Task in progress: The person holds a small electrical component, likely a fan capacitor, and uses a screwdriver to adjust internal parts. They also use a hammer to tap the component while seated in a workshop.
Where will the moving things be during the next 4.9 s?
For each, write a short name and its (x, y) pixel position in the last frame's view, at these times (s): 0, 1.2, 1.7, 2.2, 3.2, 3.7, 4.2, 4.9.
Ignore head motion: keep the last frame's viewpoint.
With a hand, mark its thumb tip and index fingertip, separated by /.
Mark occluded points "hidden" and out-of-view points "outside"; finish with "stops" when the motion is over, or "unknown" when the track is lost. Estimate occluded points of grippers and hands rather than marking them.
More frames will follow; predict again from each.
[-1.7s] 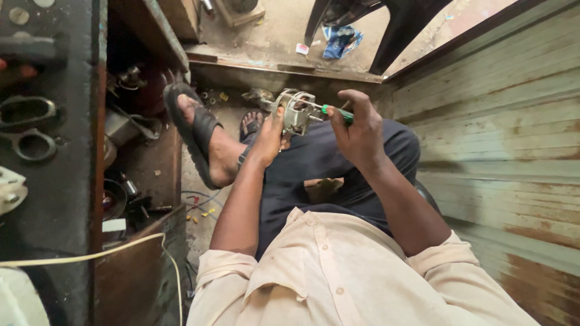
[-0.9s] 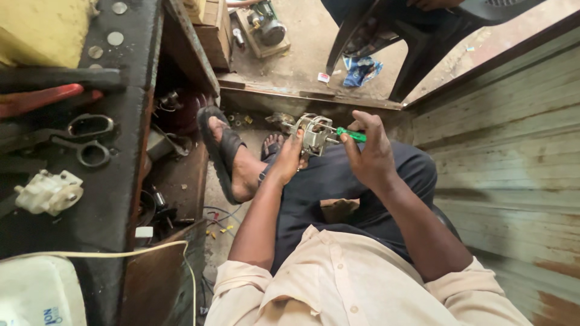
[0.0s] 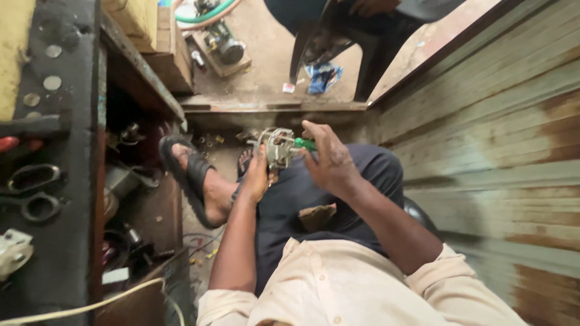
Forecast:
right hand: (303, 151)/(309, 124) (301, 148)/(308, 135) (301, 150)/(306, 131) (303, 153)/(307, 135) (302, 155)/(303, 146) (302, 152)/(304, 140) (301, 146)/(309, 141) (300, 151)/(300, 140)

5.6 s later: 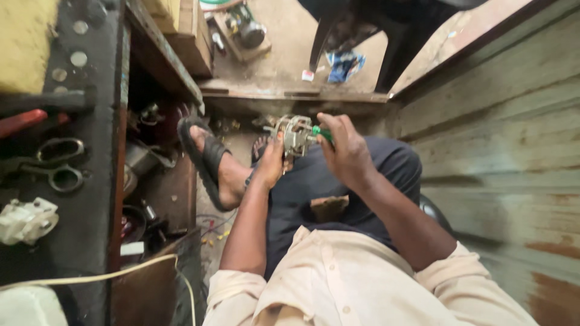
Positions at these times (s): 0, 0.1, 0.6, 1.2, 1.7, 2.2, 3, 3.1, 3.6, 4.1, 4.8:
small metal fan motor: (295, 136) (293, 137) (294, 139) (288, 153) (290, 224) (300, 219) (300, 200) (296, 201) (293, 229) (275, 247) (286, 239)
green-handled screwdriver: (316, 130) (314, 132) (319, 131) (317, 150) (326, 252) (343, 260) (324, 188) (320, 191) (321, 242) (327, 296) (380, 309)
left hand: (276, 139)/(288, 141) (276, 134)/(292, 143) (277, 135)/(293, 146) (268, 151)/(289, 158) (265, 224)/(293, 230) (276, 218)/(300, 225) (279, 198)/(296, 201) (281, 198)/(301, 202) (269, 228)/(296, 232) (248, 254)/(275, 250) (258, 246)/(286, 246)
right hand: (320, 140)/(321, 116) (318, 138)/(320, 116) (317, 136)/(327, 113) (320, 159)/(327, 138) (327, 258)/(333, 245) (344, 265)/(353, 256) (325, 194)/(331, 178) (324, 197)/(330, 184) (323, 245)/(327, 234) (327, 303)/(335, 289) (373, 316)/(393, 306)

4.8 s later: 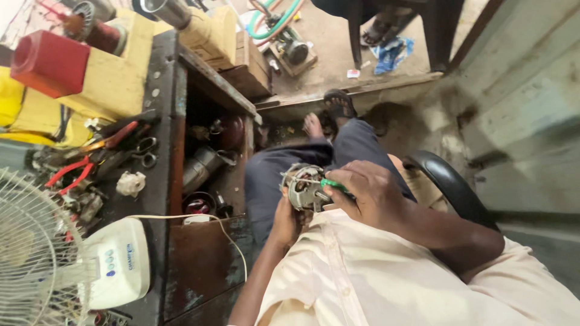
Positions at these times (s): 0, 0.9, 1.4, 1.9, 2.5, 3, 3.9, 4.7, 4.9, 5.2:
small metal fan motor: (305, 187) (338, 156) (335, 154) (348, 167) (346, 175) (342, 174) (344, 189) (348, 166) (336, 149) (345, 144)
green-handled screwdriver: (325, 183) (343, 138) (337, 133) (358, 152) (355, 159) (352, 163) (361, 182) (371, 169) (360, 156) (352, 136)
left hand: (283, 189)/(308, 195) (318, 153)/(341, 152) (316, 153)/(334, 155) (328, 166)/(348, 167) (327, 172)/(345, 178) (323, 173)/(341, 172) (323, 186)/(338, 183) (322, 163)/(347, 169) (313, 150)/(339, 156) (324, 138)/(348, 141)
right hand: (324, 191)/(330, 177) (342, 142)/(347, 134) (340, 133)/(343, 127) (363, 151)/(368, 146) (357, 167)/(362, 157) (354, 171)/(359, 163) (361, 187)/(367, 179) (378, 170)/(390, 160) (367, 161)/(376, 152) (354, 136)/(359, 130)

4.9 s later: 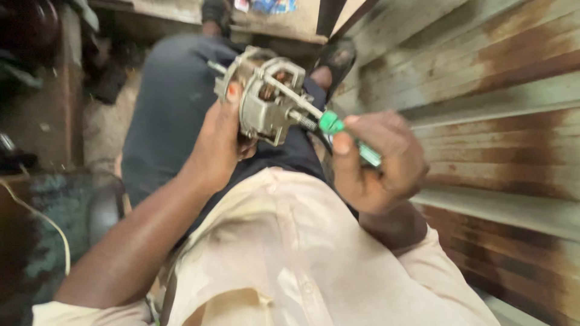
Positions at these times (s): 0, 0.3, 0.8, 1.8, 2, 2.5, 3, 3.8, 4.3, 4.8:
small metal fan motor: (262, 96) (263, 87) (274, 77) (263, 75) (266, 74) (265, 75) (253, 73) (201, 123) (179, 145) (172, 172)
green-handled screwdriver: (330, 123) (304, 83) (292, 20) (283, 21) (290, 29) (303, 76) (301, 145) (228, 162) (217, 154) (251, 157)
left hand: (230, 90)/(260, 105) (234, 71)/(265, 83) (257, 63)/(276, 81) (243, 62)/(269, 76) (245, 60)/(273, 69) (240, 55)/(272, 60) (223, 54)/(257, 54) (145, 109)/(200, 92) (111, 145)/(186, 115) (93, 166)/(180, 124)
right hand: (339, 133)/(359, 122) (306, 84)/(318, 77) (291, 29)/(301, 8) (279, 20)/(287, 16) (294, 33)/(300, 25) (311, 85)/(306, 76) (300, 151)/(300, 146) (246, 157)/(237, 156) (232, 165)/(228, 159) (251, 158)/(254, 150)

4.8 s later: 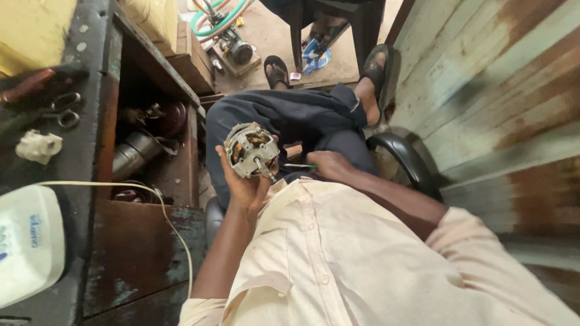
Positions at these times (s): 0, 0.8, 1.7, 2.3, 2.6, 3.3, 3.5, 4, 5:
small metal fan motor: (251, 150) (295, 100) (297, 94) (301, 94) (303, 93) (304, 90) (301, 88) (300, 91) (300, 94)
green-handled screwdriver: (308, 167) (353, 118) (332, 57) (316, 60) (304, 79) (302, 79) (301, 79) (296, 78) (294, 68)
left hand: (214, 144)/(254, 123) (265, 93)/(296, 85) (273, 90)/(299, 85) (279, 91)/(302, 89) (280, 92)/(303, 95) (282, 88)/(303, 95) (279, 88)/(302, 93) (278, 91)/(302, 95) (280, 93)/(302, 101)
right hand: (308, 167)/(310, 162) (349, 124)/(355, 116) (336, 61)/(351, 36) (323, 65)/(328, 43) (312, 85)/(313, 63) (310, 86)/(309, 66) (308, 85)/(308, 66) (297, 82)/(301, 74) (298, 78)/(299, 54)

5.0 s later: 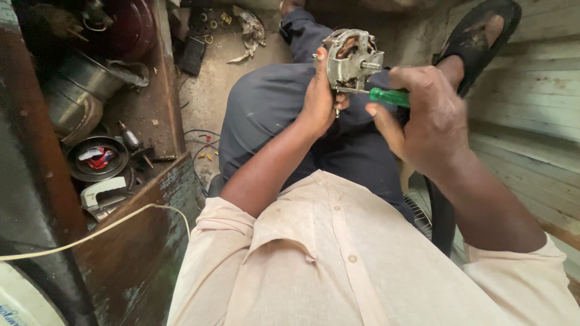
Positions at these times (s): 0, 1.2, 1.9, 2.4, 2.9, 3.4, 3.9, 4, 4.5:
small metal fan motor: (350, 61) (353, 60) (158, 59) (183, 95) (210, 107) (168, 65) (327, 38) (339, 41) (320, 44)
green-handled screwdriver: (375, 94) (386, 85) (243, 48) outside outside hidden hidden hidden hidden
black-handled hammer: hidden hidden hidden outside outside (316, 51) (396, 133) (392, 136) (387, 155)
left hand: (317, 53)/(349, 69) (322, 59)/(346, 54) (84, 52)/(170, 71) (122, 80)/(157, 53) (185, 98)/(188, 87) (101, 49)/(166, 53) (279, 37)/(333, 40) (288, 34)/(341, 44) (270, 37)/(331, 40)
right hand: (373, 109)/(399, 82) (409, 99)/(408, 92) (375, 69)/(377, 55) outside outside (369, 101)/(349, 66) (386, 179)/(400, 143) (384, 174)/(393, 133) (376, 170)/(392, 140)

